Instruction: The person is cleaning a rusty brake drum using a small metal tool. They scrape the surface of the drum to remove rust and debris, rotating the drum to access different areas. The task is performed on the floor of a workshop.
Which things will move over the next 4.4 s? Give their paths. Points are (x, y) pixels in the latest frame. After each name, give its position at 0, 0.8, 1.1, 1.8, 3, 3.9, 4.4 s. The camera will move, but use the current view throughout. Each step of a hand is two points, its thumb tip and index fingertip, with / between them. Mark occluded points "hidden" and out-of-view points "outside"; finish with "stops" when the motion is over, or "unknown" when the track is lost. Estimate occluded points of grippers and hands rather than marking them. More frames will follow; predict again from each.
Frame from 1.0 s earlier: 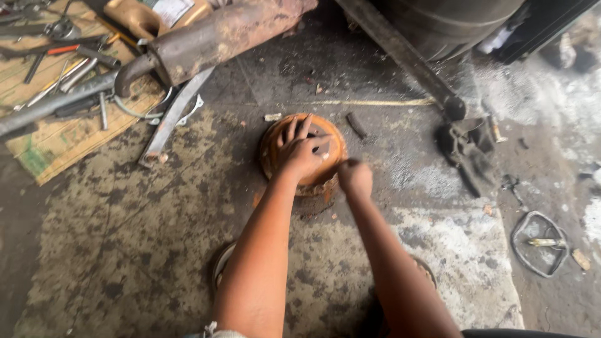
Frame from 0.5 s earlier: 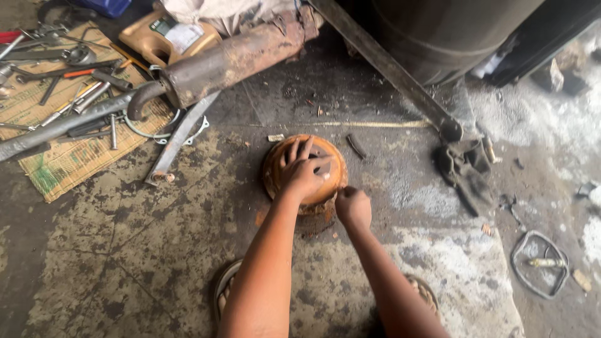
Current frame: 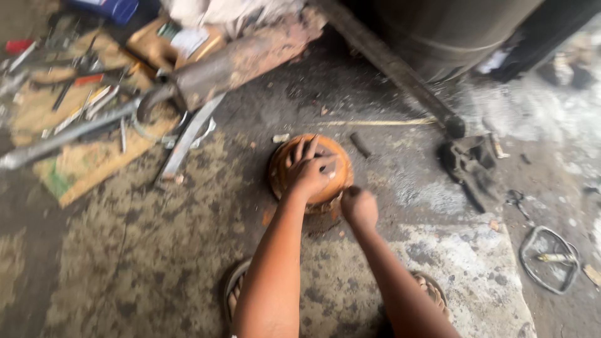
right hand: (345, 190)/(346, 195) (342, 194)/(343, 200) (339, 197)/(341, 199) (335, 181)/(330, 185) (343, 197)/(345, 200) (339, 195)/(341, 194) (341, 198)/(342, 201)

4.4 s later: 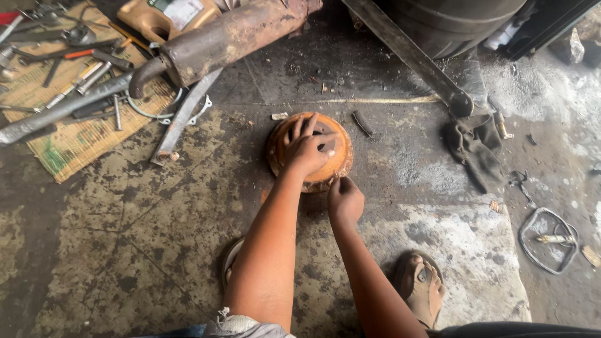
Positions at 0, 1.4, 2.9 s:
small metal scraping tool: (337, 177) (331, 180) (375, 168)
right hand: (337, 178)/(338, 182) (331, 178)/(333, 178) (378, 169)/(378, 164)

